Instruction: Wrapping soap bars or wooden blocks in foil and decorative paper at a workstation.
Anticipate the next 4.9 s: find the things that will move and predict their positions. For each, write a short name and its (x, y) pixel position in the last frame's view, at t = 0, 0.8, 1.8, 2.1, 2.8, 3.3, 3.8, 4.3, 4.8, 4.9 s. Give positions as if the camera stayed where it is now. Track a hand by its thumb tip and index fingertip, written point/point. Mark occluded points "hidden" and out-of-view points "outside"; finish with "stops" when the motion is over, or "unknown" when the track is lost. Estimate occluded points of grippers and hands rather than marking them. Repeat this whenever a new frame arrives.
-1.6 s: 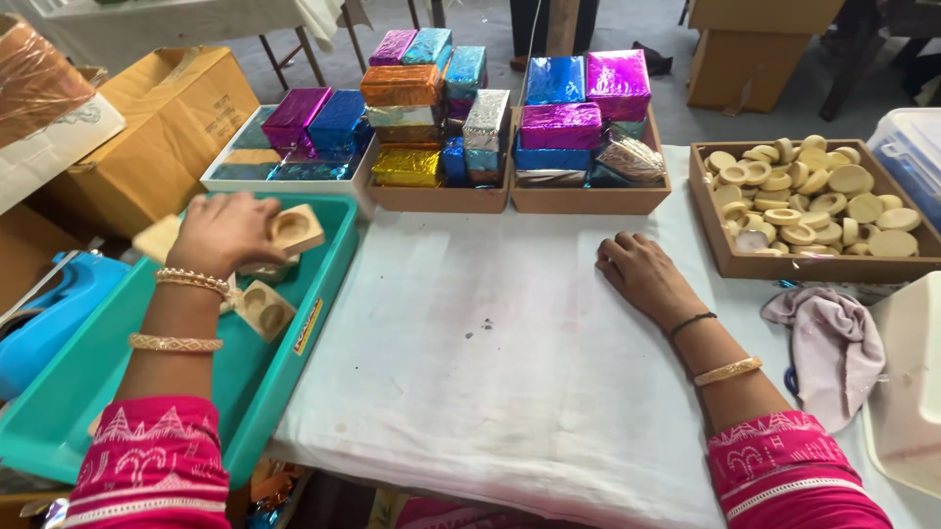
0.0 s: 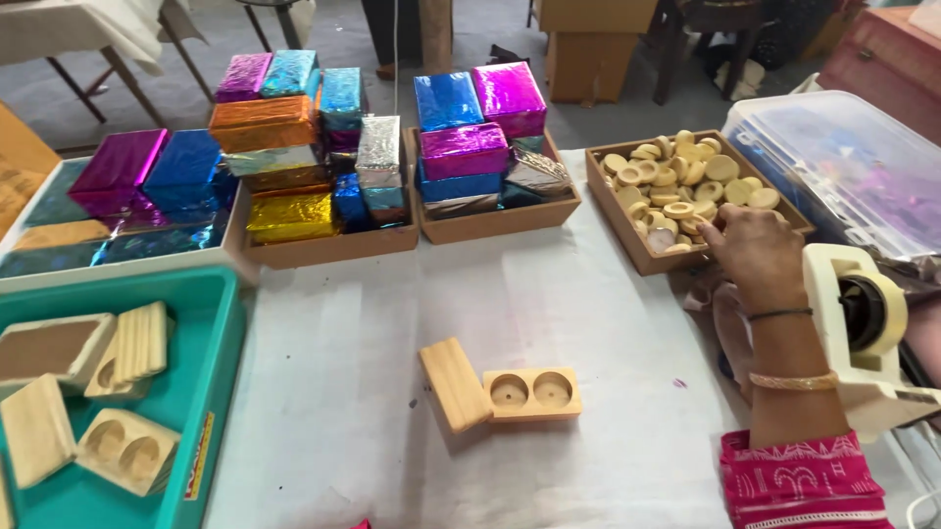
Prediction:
wooden two-hole box with swivel lid: (503, 391) (503, 391) (503, 391) (503, 391) (502, 329) (486, 329) (504, 322) stops
pale pink cloth: (728, 323) (728, 305) (574, 267) (510, 323) (531, 277) (535, 304) (549, 300) (558, 305) stops
right hand: (698, 227)/(720, 227) (733, 292)/(747, 275) (564, 267)/(559, 256) (518, 374)/(493, 353) (530, 312)/(517, 288) (500, 355)/(513, 333) (503, 335)/(524, 323) (552, 268)/(560, 286) stops

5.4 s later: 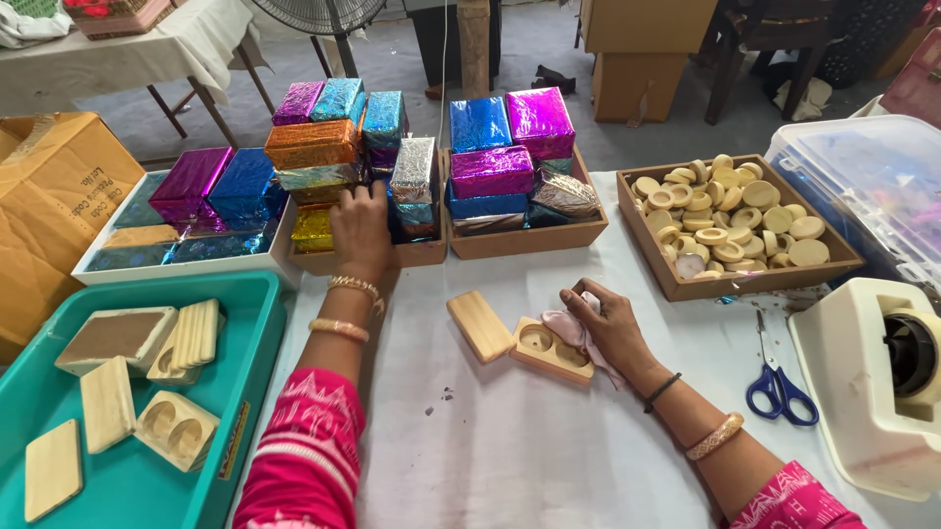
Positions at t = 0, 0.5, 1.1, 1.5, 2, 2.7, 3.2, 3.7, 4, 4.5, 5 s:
wooden two-hole box with swivel lid: (525, 341) (525, 341) (525, 341) (533, 339) (515, 329) (533, 303) (521, 304) (515, 289) stops
pale pink cloth: (573, 328) (573, 330) (573, 329) (585, 322) (570, 301) (601, 302) (649, 313) (649, 313) (649, 313) (535, 273) (566, 276)
small round wooden cap: hidden hidden hidden hidden hidden hidden hidden (580, 264) (540, 298) (545, 295) (551, 291)
left hand: (374, 216)/(375, 198) (412, 245)/(398, 252) (422, 253)/(396, 250) (511, 334)/(504, 296) (531, 365)/(523, 310) (554, 341)/(566, 314) (563, 336)/(567, 319) (528, 280)/(544, 258) (530, 288)/(543, 274) (543, 305)/(552, 282) (554, 304)/(561, 279)
right hand: (564, 293)/(573, 308) (565, 296)/(573, 310) (564, 297)/(571, 310) (577, 293)/(592, 294) (521, 355)/(529, 336) (596, 287)/(621, 290) (698, 246)/(714, 228) (590, 269)/(596, 245) (573, 303)/(576, 266) (579, 293)/(570, 270) (572, 282)/(581, 277)

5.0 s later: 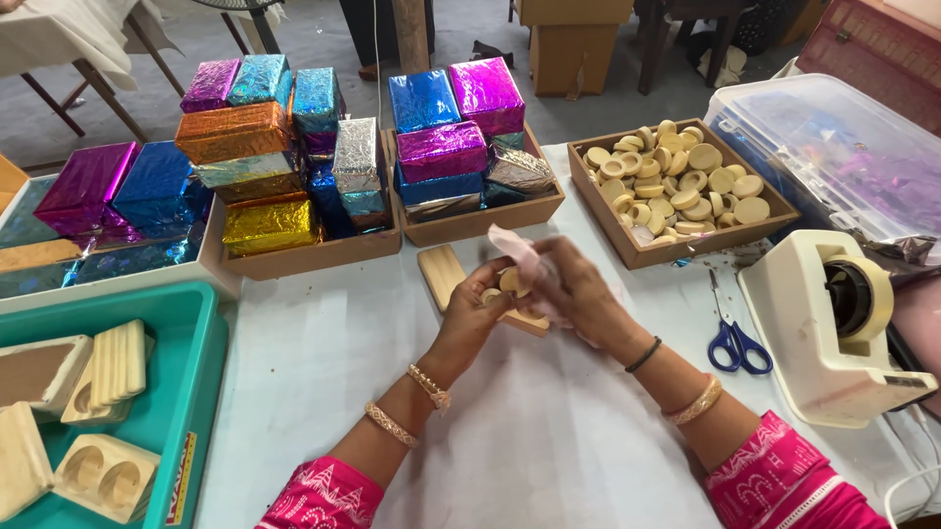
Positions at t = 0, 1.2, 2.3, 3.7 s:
wooden two-hole box with swivel lid: (485, 297) (485, 297) (485, 297) (512, 293)
pale pink cloth: (526, 264) (529, 278) (507, 291) (619, 267)
small round wooden cap: (512, 281) (531, 304) hidden (527, 301)
left hand: (515, 293)/(521, 267) (498, 284)/(491, 272) (476, 260)/(507, 254) (493, 299)/(467, 252)
right hand: (532, 270)/(541, 263) (530, 303)/(542, 274) (511, 316)/(514, 292) (525, 333)/(518, 271)

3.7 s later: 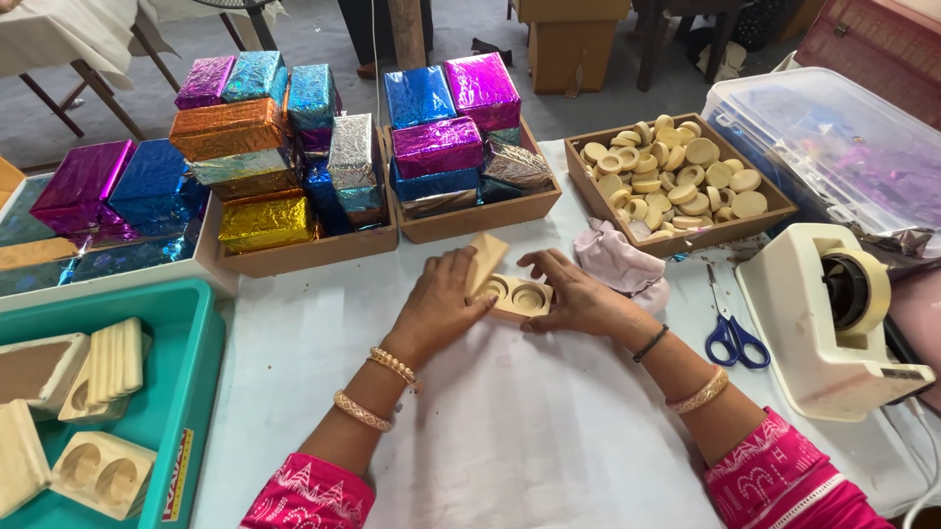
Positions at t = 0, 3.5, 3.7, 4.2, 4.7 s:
left hand: (494, 297)/(468, 250) outside outside outside outside
right hand: (526, 331)/(519, 268) (311, 462)/(278, 445) outside/(218, 520) outside outside

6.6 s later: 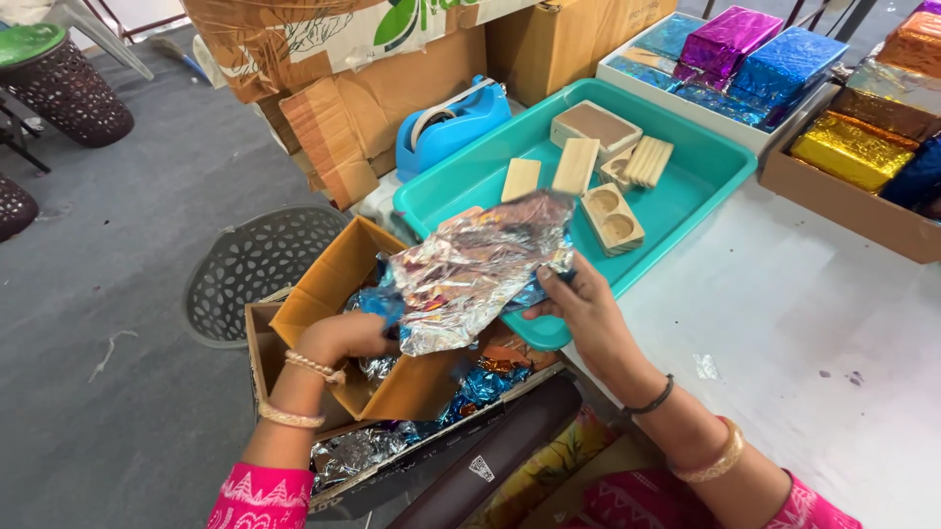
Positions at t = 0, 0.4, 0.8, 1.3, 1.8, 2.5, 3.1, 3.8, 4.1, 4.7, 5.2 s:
blue and silver foil sheet: (478, 272) (561, 319) (648, 351) (640, 336) (648, 339) (648, 346) (656, 347) (664, 351) (668, 350) (679, 340) (698, 341)
small purple foil scrap: hidden (546, 319) (629, 323) (626, 313) (633, 320) (636, 330) (641, 331) (651, 333) (518, 291) hidden hidden
left hand: (400, 351)/(398, 334) (377, 356)/(366, 298) (372, 364)/(374, 343) (364, 338)/(360, 337) (400, 329)/(392, 320) (362, 349)/(367, 328) (367, 334)/(356, 328) (645, 355)/(641, 330) (502, 294)/(489, 292) (352, 375)/(352, 367) (346, 316)/(340, 315)
right hand: (543, 271)/(531, 255) (645, 299)/(640, 273) (731, 377)/(721, 365) (730, 378)/(704, 361) (732, 377)/(701, 362) (725, 388)/(696, 368) (725, 388)/(702, 370) (733, 386)/(706, 372) (746, 377)/(721, 366) (756, 367)/(727, 350) (779, 372)/(749, 351)

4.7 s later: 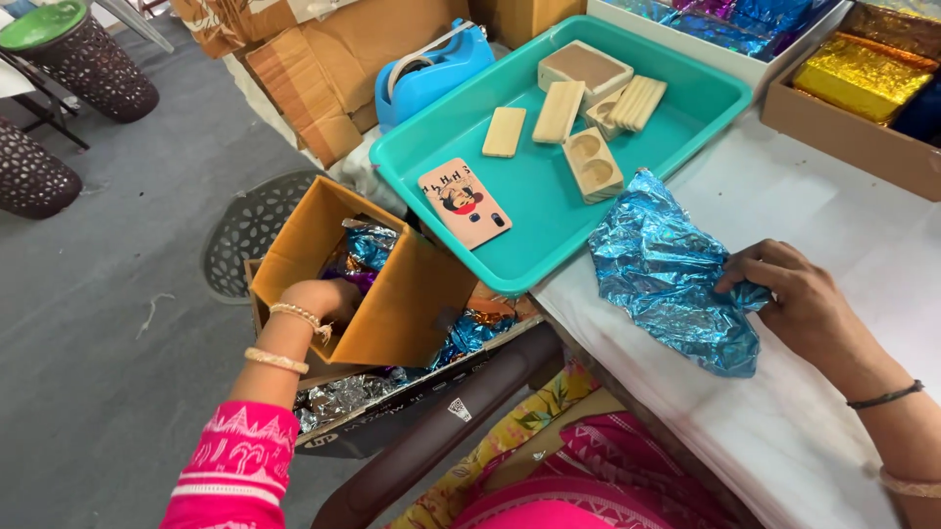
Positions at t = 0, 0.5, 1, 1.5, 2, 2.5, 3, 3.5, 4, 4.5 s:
blue and silver foil sheet: (673, 276) (694, 277) (809, 312) outside outside (936, 324) outside outside outside outside
left hand: (356, 317)/(357, 310) (342, 257)/(338, 257) (730, 369)/(771, 267) outside (919, 269)/(927, 263) (911, 272)/(906, 274) (879, 283)/(910, 262) (899, 219)/(920, 200) (898, 272)/outside (934, 315)/outside
right hand: (752, 302)/(722, 284) (776, 306)/(745, 285) (910, 319)/(896, 288) outside outside outside outside (938, 319)/outside (877, 327)/(908, 329) (898, 367)/(893, 349)

